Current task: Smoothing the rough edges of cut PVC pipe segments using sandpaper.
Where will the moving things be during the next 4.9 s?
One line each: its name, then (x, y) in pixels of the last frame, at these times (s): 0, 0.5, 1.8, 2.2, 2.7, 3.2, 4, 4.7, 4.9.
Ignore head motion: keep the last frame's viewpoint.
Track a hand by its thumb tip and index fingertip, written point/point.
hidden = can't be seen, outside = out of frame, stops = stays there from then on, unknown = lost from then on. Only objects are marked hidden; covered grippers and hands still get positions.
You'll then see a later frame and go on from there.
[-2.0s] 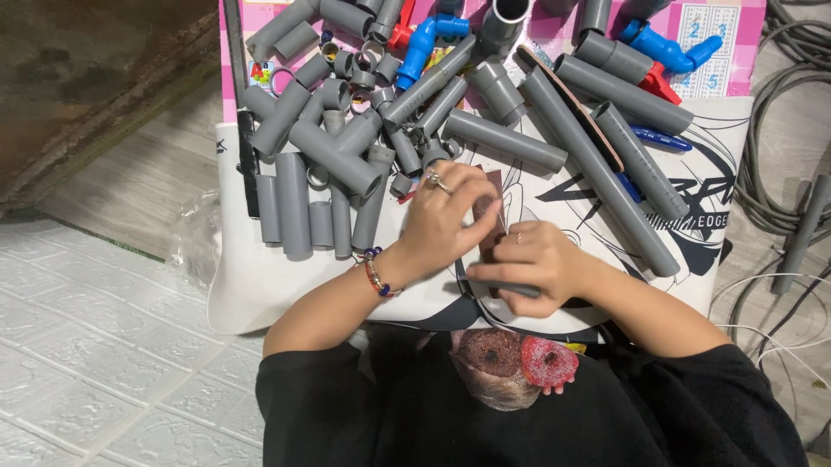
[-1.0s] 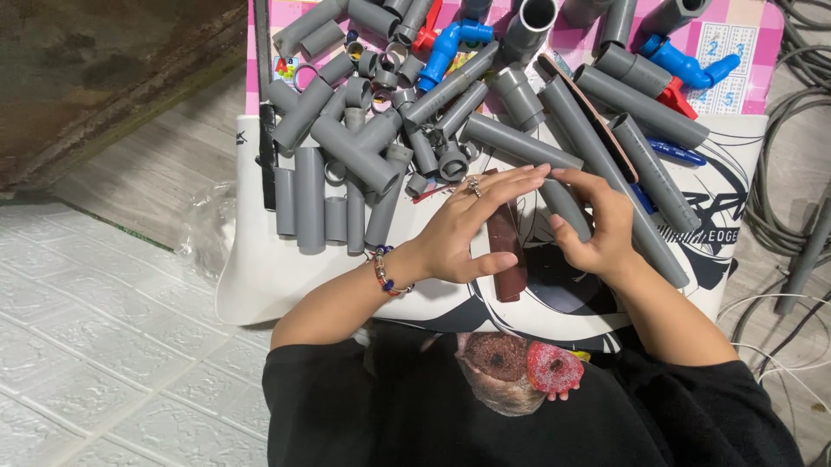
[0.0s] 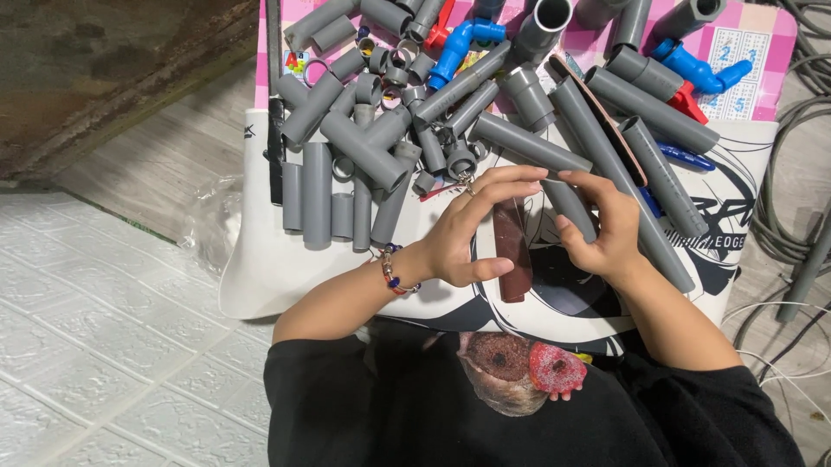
short gray PVC pipe with angled cut end: (570, 209) (568, 209) (571, 207) (571, 208) (574, 206) (566, 207) (549, 207) (537, 201) (526, 203)
left hand: (515, 270)/(541, 186) (514, 270)/(541, 187) (508, 272)/(540, 184) (509, 275)/(544, 183) (518, 288)/(561, 193) (525, 303)/(568, 201) (509, 216)/(543, 144) (532, 220)/(534, 187) (522, 213)/(523, 195)
right hand: (557, 214)/(561, 170) (552, 214)/(557, 173) (558, 211)/(562, 170) (556, 213)/(562, 171) (558, 210)/(566, 167) (553, 214)/(565, 171) (537, 209)/(553, 195) (583, 211)/(587, 179) (629, 159)/(629, 137)

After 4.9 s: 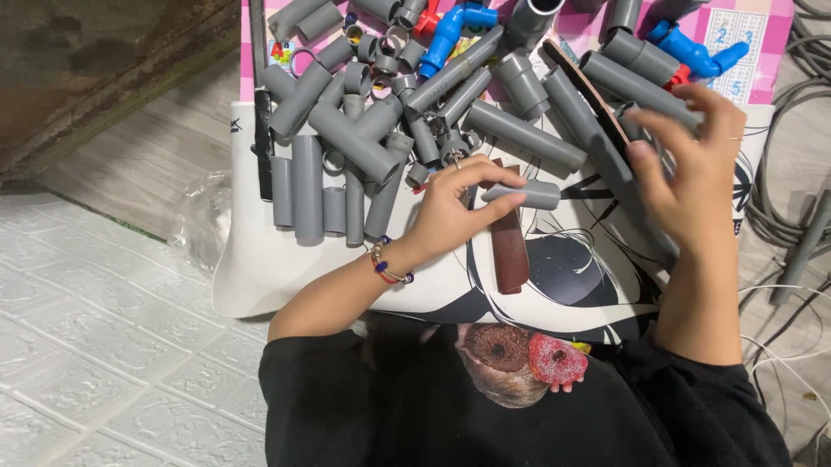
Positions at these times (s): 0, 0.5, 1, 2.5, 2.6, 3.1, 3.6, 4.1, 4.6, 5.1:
short gray PVC pipe with angled cut end: (523, 195) (525, 173) (508, 173) (502, 153) (507, 152) (527, 168) (532, 176) (537, 175) (538, 181) (523, 172)
long flat black sanding stick: (588, 92) (588, 92) (588, 92) (629, 85) (637, 155) (540, 217) (548, 230) (556, 208) (537, 229) (751, 145)
left hand: (519, 205)/(520, 186) (503, 189)/(497, 168) (488, 195)/(482, 164) (488, 147)/(524, 130) (495, 153)/(518, 133) (523, 177)/(524, 113) (529, 183)/(532, 123) (536, 188)/(539, 129) (540, 192)/(543, 135) (527, 184)/(526, 132)
right hand: (626, 148)/(626, 125) (805, 236)/(812, 228) (702, 289)/(696, 288) (656, 137)/(663, 126) (654, 156)/(664, 153) (556, 199)/(571, 191) (563, 215)/(567, 197) (584, 168)/(592, 183) (564, 187)/(573, 196) (709, 159)/(720, 171)

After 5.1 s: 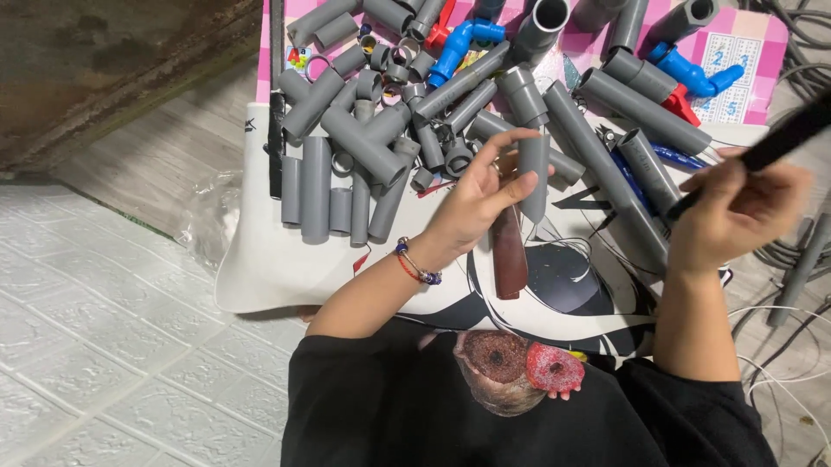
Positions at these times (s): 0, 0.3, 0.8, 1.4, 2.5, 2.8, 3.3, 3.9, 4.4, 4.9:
long flat black sanding stick: (753, 156) (578, 238) (558, 231) (565, 226) (547, 241) (549, 242) (546, 261) (555, 229) (570, 207) (559, 218)
left hand: (536, 186)/(536, 137) (548, 188)/(548, 130) (554, 196)/(555, 138) (548, 190)/(547, 133) (544, 176)/(544, 184) (544, 179)/(545, 183) (554, 184)/(548, 177) (550, 206)/(551, 178) (546, 201)/(553, 176) (547, 198)/(557, 181)
right hand: (712, 169)/(722, 180) (558, 234)/(578, 217) (533, 229)/(558, 215) (542, 218)/(566, 204) (553, 209)/(563, 211) (557, 207)/(567, 212) (550, 219)/(561, 219) (560, 213)/(575, 198) (578, 194)/(591, 184) (576, 199)/(588, 185)

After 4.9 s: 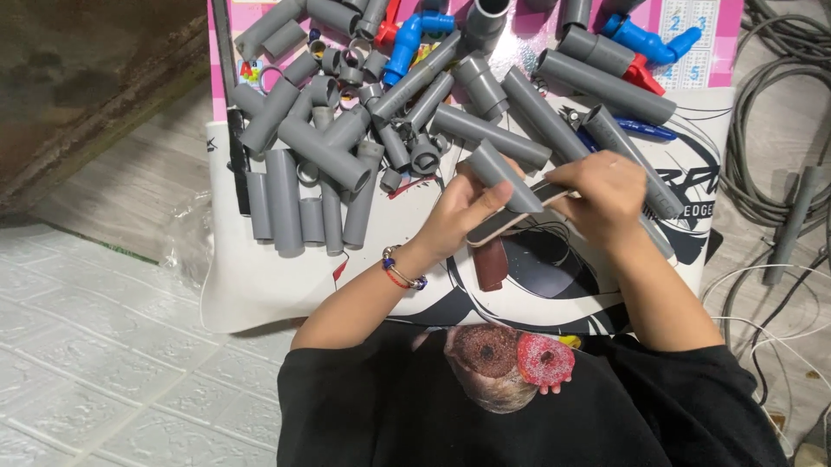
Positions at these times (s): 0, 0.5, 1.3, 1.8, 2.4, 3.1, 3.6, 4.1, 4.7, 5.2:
short gray PVC pipe with angled cut end: (504, 178) (507, 184) (508, 180) (511, 182) (504, 177) (535, 212) (535, 221) (521, 209) (496, 179) (500, 182)
long flat black sanding stick: (526, 210) (537, 214) (545, 210) (526, 227) (653, 149) (589, 181) (601, 182) (564, 195) (535, 198) (543, 195)
left hand: (507, 192)/(518, 174) (512, 204)/(523, 182) (512, 194)/(527, 178) (516, 186)/(529, 168) (509, 194)/(516, 168) (550, 230)/(551, 197) (548, 237)/(549, 206) (539, 225)/(542, 194) (511, 195)/(523, 166) (509, 193)/(523, 168)
right hand: (538, 189)/(551, 173) (549, 199)/(562, 180) (557, 177)/(575, 171) (544, 210)/(559, 187) (634, 153)/(618, 167) (623, 211)/(564, 171) (649, 203)/(574, 167) (584, 200)/(555, 172) (551, 208)/(535, 183) (546, 211)/(526, 189)

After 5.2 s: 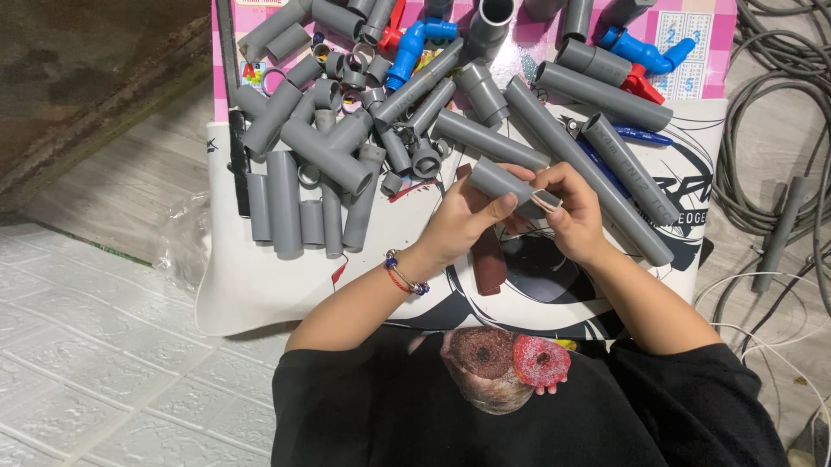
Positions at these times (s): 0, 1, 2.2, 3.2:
long flat black sanding stick: (547, 198) (547, 201) (563, 191) (526, 214)
left hand: (515, 196)/(527, 172) (514, 199)/(518, 178) (504, 180)/(514, 162) (507, 191)/(520, 182)
right hand: (550, 214)/(530, 193) (522, 215)/(529, 216) (538, 199)/(536, 215) (544, 182)/(542, 184)

